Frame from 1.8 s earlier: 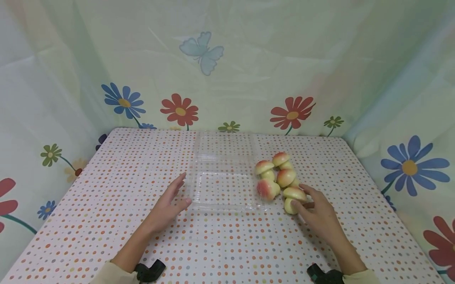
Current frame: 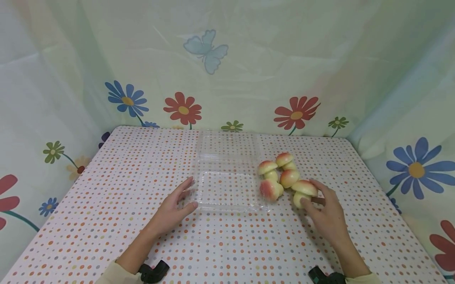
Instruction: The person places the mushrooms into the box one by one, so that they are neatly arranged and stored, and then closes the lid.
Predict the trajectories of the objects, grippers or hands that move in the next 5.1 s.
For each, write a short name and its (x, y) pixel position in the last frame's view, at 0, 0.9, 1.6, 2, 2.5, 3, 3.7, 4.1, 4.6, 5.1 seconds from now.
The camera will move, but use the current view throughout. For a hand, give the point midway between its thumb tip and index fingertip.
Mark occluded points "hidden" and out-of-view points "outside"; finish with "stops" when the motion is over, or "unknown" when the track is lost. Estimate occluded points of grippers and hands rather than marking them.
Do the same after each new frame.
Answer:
red-capped toy mushroom: (304, 193) (300, 182) (282, 174) (269, 170) (254, 167) (238, 164) (220, 166) (214, 169) (211, 171) (208, 172)
right hand: (317, 189) (312, 179) (294, 171) (282, 168) (263, 164) (246, 162) (229, 165) (223, 167) (220, 169) (217, 170)

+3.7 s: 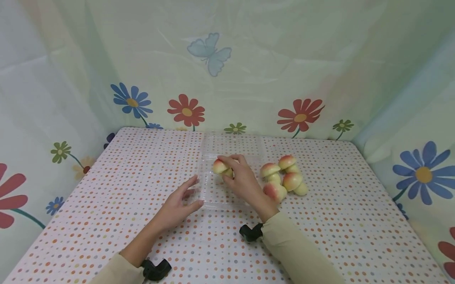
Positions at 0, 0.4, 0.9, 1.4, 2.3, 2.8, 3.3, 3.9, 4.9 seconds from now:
red-capped toy mushroom: (223, 168) (216, 171) (213, 172) stops
right hand: (231, 167) (225, 168) (222, 170) (220, 171) (223, 167) (230, 167) (241, 166) (259, 167) (285, 180)

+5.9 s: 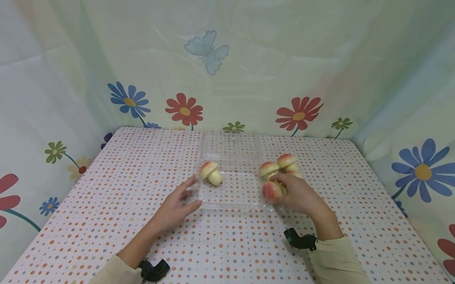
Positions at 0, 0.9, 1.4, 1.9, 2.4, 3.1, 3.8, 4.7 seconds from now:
red-capped toy mushroom: (273, 192) (276, 192) (280, 188) (284, 177) (283, 167) (273, 167) (264, 166) (246, 163)
right hand: (282, 192) (285, 191) (289, 186) (292, 174) (296, 164) (285, 163) (274, 163) (256, 159)

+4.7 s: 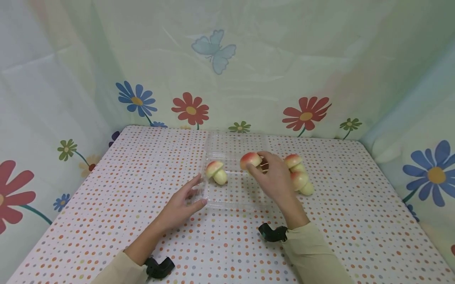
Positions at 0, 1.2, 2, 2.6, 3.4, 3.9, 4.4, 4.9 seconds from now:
red-capped toy mushroom: (252, 163) (238, 166) (237, 169) (236, 172) stops
right hand: (262, 159) (247, 162) (246, 165) (247, 168) (249, 169) (249, 168) (255, 162) (269, 156)

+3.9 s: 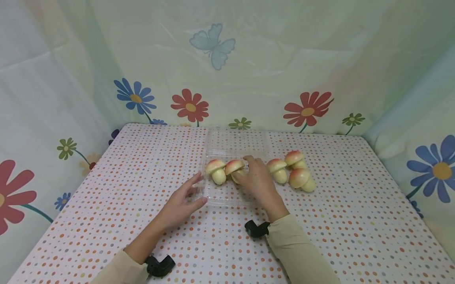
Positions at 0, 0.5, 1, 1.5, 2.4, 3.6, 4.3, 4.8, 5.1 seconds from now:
red-capped toy mushroom: (278, 170) (278, 170) (278, 170) (278, 170) (276, 170) (282, 167) (288, 163) (287, 158) (285, 157)
right hand: (249, 165) (255, 160) (269, 153) (285, 153) (289, 164) (293, 162) (298, 158) (298, 154) (296, 153)

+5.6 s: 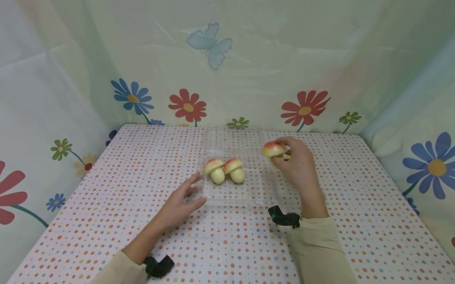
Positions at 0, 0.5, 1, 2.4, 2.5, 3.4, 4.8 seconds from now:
red-capped toy mushroom: (274, 153) (264, 155) (256, 160) (253, 164) (253, 164) (252, 168) (254, 171)
right hand: (286, 150) (274, 152) (265, 157) (263, 160) (263, 161) (261, 166) (272, 155)

